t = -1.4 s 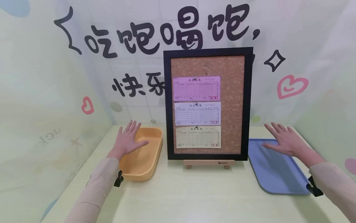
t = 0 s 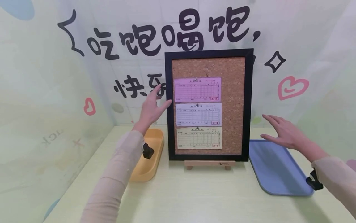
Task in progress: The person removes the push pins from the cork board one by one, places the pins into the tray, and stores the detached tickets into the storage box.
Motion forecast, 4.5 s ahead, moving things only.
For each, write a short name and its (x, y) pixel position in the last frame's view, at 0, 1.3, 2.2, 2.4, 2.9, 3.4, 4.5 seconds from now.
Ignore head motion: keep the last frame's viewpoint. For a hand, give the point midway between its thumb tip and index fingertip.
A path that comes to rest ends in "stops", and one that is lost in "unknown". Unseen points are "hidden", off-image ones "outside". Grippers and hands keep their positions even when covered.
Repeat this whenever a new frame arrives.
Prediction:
left hand: (161, 92) (169, 90) stops
right hand: (257, 126) (230, 102) (207, 84) (202, 81) (192, 79) stops

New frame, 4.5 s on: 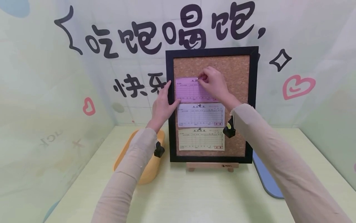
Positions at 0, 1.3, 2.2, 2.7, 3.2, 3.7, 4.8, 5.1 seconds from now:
small push pin: (198, 79) (198, 78) (198, 78) (198, 80) (205, 88) (209, 93) (210, 95) (210, 96)
left hand: (170, 90) (170, 90) (170, 90) (170, 90) (171, 90) (170, 89) (171, 85) (175, 80)
right hand: (194, 79) (194, 79) (194, 79) (194, 82) (200, 89) (204, 94) (206, 97) (206, 97)

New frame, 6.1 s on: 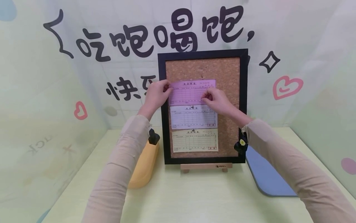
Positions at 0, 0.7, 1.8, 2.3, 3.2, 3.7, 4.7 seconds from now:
pink paper ticket: (192, 92) (189, 92) (158, 108) (144, 124) (134, 145) (137, 155) (140, 163)
small push pin: (202, 98) (207, 100) (241, 123) (253, 131) (263, 148) (263, 154) (263, 163)
left hand: (167, 87) (164, 87) (131, 109) (117, 126) (108, 152) (115, 159) (122, 164)
right hand: (197, 99) (202, 101) (237, 124) (248, 132) (257, 149) (258, 154) (258, 163)

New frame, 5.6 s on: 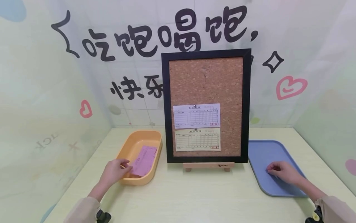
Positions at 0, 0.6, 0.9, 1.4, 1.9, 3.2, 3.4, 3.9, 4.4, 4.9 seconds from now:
pink paper ticket: (144, 161) (144, 149) stops
left hand: (126, 165) (132, 152) (147, 140) (157, 121) (165, 114) (168, 114) stops
right hand: (261, 171) (262, 162) (260, 150) (251, 133) (237, 122) (200, 110) (197, 109) (193, 110) stops

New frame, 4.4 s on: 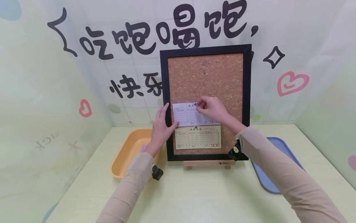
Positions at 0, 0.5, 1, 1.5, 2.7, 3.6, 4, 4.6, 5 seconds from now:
small push pin: (196, 103) (195, 104) (195, 103) (195, 104) (195, 104) (204, 114) (205, 116) stops
right hand: (192, 107) (192, 105) (191, 104) (191, 105) (190, 105) (199, 115) (200, 118) stops

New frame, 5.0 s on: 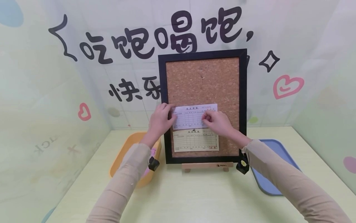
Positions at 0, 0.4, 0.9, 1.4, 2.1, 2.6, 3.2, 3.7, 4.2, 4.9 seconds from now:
white paper ticket: (195, 117) (195, 117) (195, 117) (192, 114) (162, 119) (144, 129) (135, 144) (137, 152) (142, 158) (144, 160)
small push pin: (203, 119) (203, 119) (203, 119) (208, 121) (241, 127) (257, 133) (268, 145) (268, 160) (268, 165) (269, 171)
left hand: (170, 110) (172, 113) (171, 109) (166, 109) (134, 121) (116, 134) (109, 150) (115, 157) (124, 160) (128, 163)
right hand: (198, 121) (198, 120) (198, 120) (204, 122) (237, 128) (252, 134) (262, 146) (263, 160) (264, 166) (264, 171)

